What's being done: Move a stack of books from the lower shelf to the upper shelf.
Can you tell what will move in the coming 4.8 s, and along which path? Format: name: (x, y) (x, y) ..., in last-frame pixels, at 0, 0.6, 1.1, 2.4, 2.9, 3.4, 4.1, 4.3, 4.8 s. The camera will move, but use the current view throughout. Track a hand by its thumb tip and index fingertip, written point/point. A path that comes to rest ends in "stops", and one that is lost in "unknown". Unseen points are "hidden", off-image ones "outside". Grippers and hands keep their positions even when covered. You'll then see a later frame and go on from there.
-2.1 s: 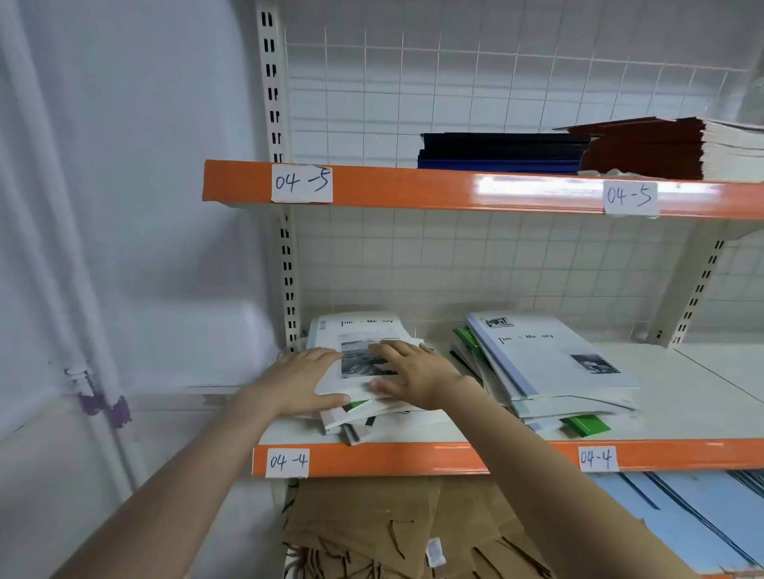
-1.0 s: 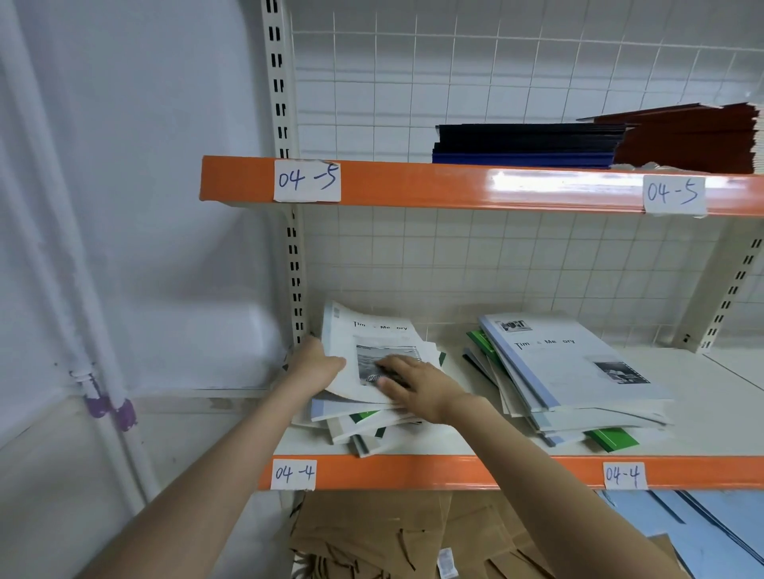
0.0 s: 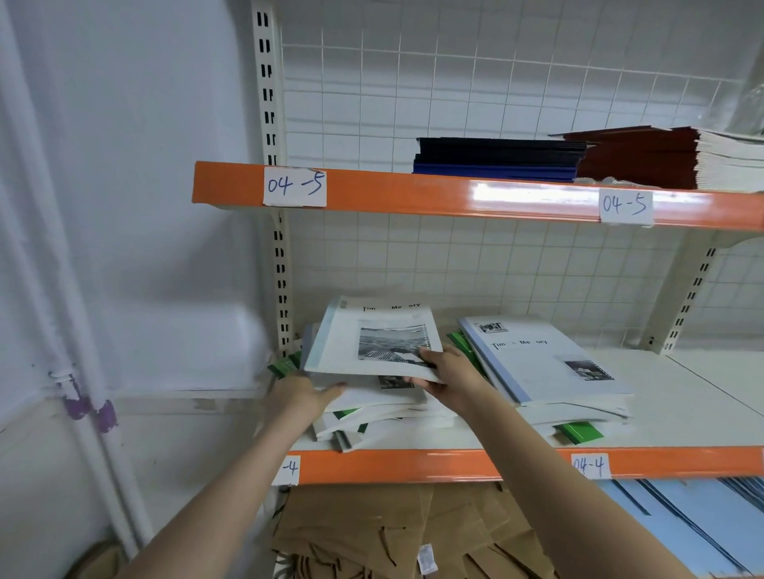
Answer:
stack of white books with large sea photo: (376, 340) (359, 365) (370, 349) (653, 462) outside outside outside outside outside
left hand: (348, 382)/(318, 401) (330, 370)/(322, 366) (325, 360)/(329, 349) (594, 428)/(578, 420) (722, 407)/(695, 409) outside/(744, 394) outside outside outside
right hand: (417, 352)/(412, 351) (402, 374)/(403, 379) (402, 353)/(396, 366) (713, 478)/(707, 489) outside outside outside outside outside

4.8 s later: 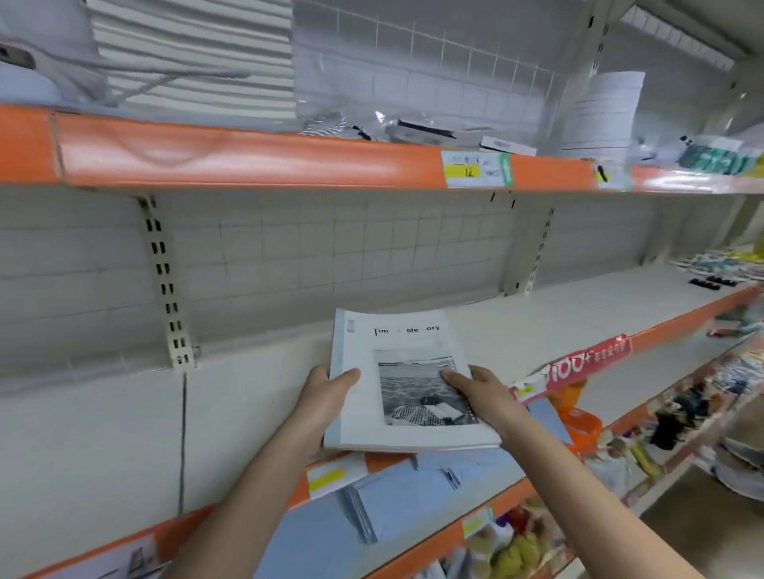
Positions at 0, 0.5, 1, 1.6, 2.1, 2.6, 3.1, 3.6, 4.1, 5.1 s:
stack of white books with large sea photo: (402, 377) (497, 377) (523, 341) (536, 313) (535, 307) (527, 312) (531, 312) (536, 311) (541, 309) (550, 309)
left hand: (357, 370)/(348, 378) (448, 370)/(435, 380) (482, 338)/(470, 348) (500, 313)/(487, 323) (502, 309)/(501, 319) (496, 313)/(483, 322) (496, 319)/(480, 326) (525, 327)/(486, 320) (542, 348)/(507, 331) (548, 336)/(461, 326)
right hand: (441, 370)/(438, 383) (530, 370)/(526, 381) (546, 334)/(542, 349) (548, 307)/(546, 317) (537, 302)/(540, 309) (530, 307)/(534, 309) (533, 311)/(551, 311) (552, 340)/(530, 301) (555, 342)/(532, 308) (521, 350)/(486, 316)

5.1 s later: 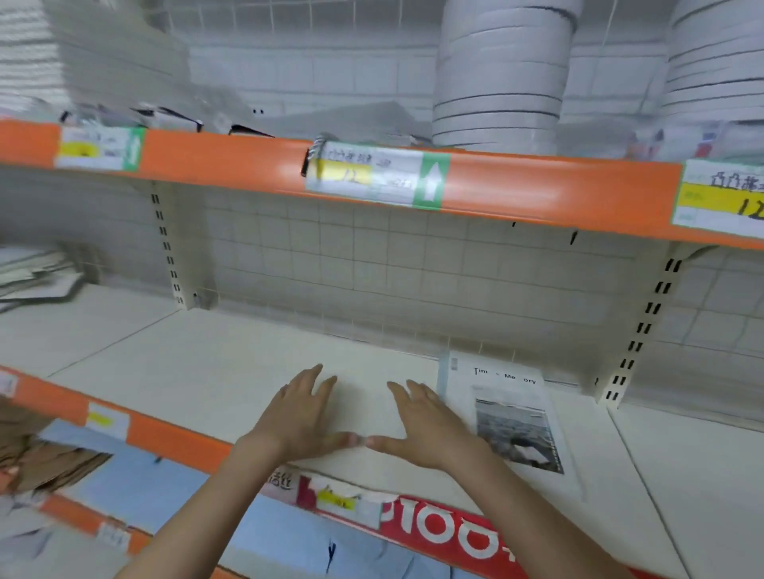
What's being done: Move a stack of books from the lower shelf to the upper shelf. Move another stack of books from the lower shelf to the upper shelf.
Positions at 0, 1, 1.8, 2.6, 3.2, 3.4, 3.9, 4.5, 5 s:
stack of white books with lavender spines: (26, 265) (26, 265) (26, 265) (26, 265) (26, 265) (26, 265) (15, 276) (18, 260) (21, 264)
left hand: (363, 437)/(335, 370) outside outside outside outside outside outside outside outside
right hand: (363, 440)/(389, 376) outside outside outside outside outside outside outside outside

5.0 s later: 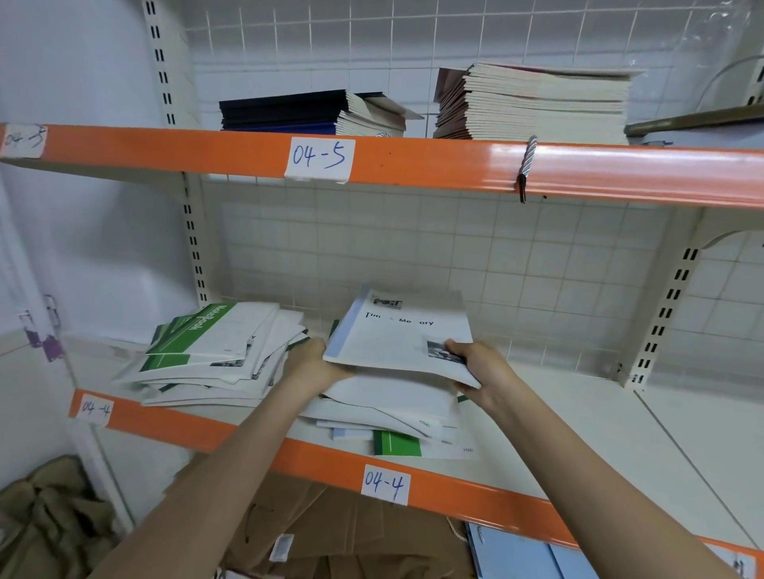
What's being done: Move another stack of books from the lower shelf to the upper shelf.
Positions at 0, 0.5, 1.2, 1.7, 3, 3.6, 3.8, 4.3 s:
stack of white books with lavender spines: (403, 335) (393, 353) (398, 335) (388, 339) outside outside outside outside
left hand: (359, 366)/(335, 362) (356, 357)/(353, 354) (348, 338)/(355, 332) (331, 327)/(336, 333) (704, 419)/(698, 435) outside outside outside
right hand: (445, 346)/(445, 349) (436, 350)/(447, 361) (435, 338)/(441, 342) (427, 332)/(435, 342) outside outside outside outside

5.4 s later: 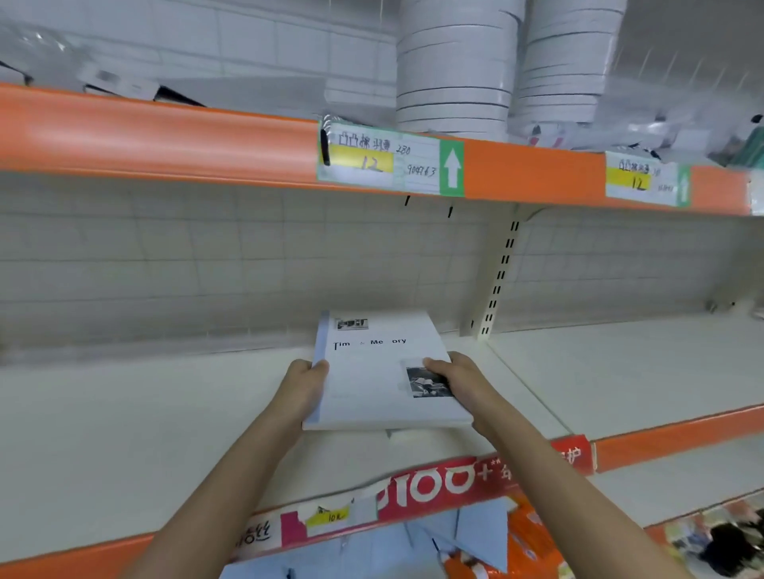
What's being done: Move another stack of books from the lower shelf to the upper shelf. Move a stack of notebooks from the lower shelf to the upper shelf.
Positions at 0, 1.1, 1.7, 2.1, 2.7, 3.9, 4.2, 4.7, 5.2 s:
stack of white books with lavender spines: (383, 368) (415, 357) (417, 374) (418, 374) (423, 374) (433, 370) (433, 370) hidden hidden
left hand: (321, 364)/(321, 375) (365, 355)/(362, 367) (378, 373)/(379, 392) (405, 383)/(382, 395) (436, 426)/(387, 384) (385, 412)/(330, 373) (221, 488)/(139, 435) unknown
right hand: (424, 361)/(422, 367) (454, 351)/(453, 355) (454, 368)/(455, 365) (449, 381)/(454, 363) (462, 426)/(452, 345) (364, 394)/(352, 359) (229, 453)/(213, 398) outside unknown

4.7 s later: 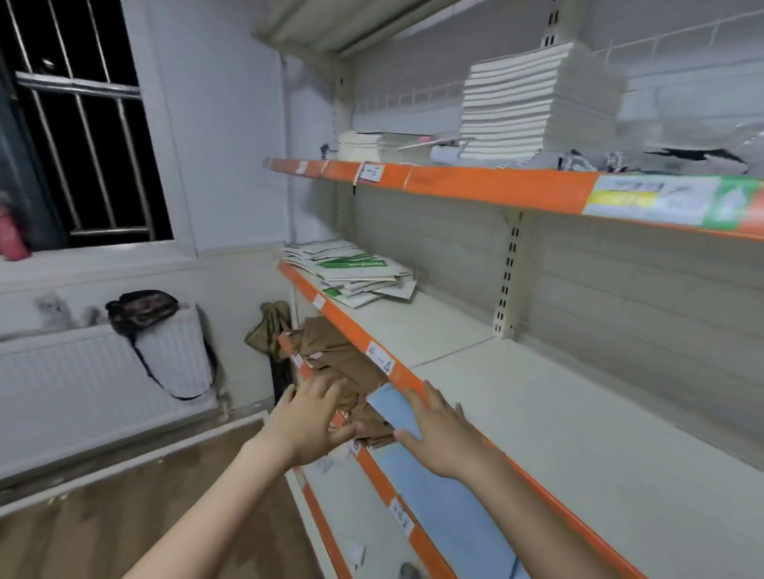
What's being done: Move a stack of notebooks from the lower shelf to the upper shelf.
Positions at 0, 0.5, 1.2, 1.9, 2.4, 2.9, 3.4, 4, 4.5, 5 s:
stack of green and white notebooks: (358, 266) (358, 266) (358, 266) (358, 266) (358, 266) (359, 253) (374, 252) (361, 251) (369, 251) (355, 244)
left hand: (361, 425)/(348, 371) (286, 394)/(277, 361) (305, 302)/(296, 283) (334, 261)/(334, 251) (347, 267)/(338, 266) (348, 245)/(347, 244) (346, 262)/(332, 261) (344, 244)/(350, 248) (345, 263)/(337, 265) (343, 238)/(348, 234)
right hand: (395, 423)/(403, 379) (314, 385)/(323, 345) (325, 292)/(333, 271) (349, 264)/(361, 256) (356, 269)/(373, 263) (362, 256)/(383, 255) (375, 256)/(378, 252) (364, 249)/(367, 247) (371, 254)/(376, 252) (361, 250)/(365, 247)

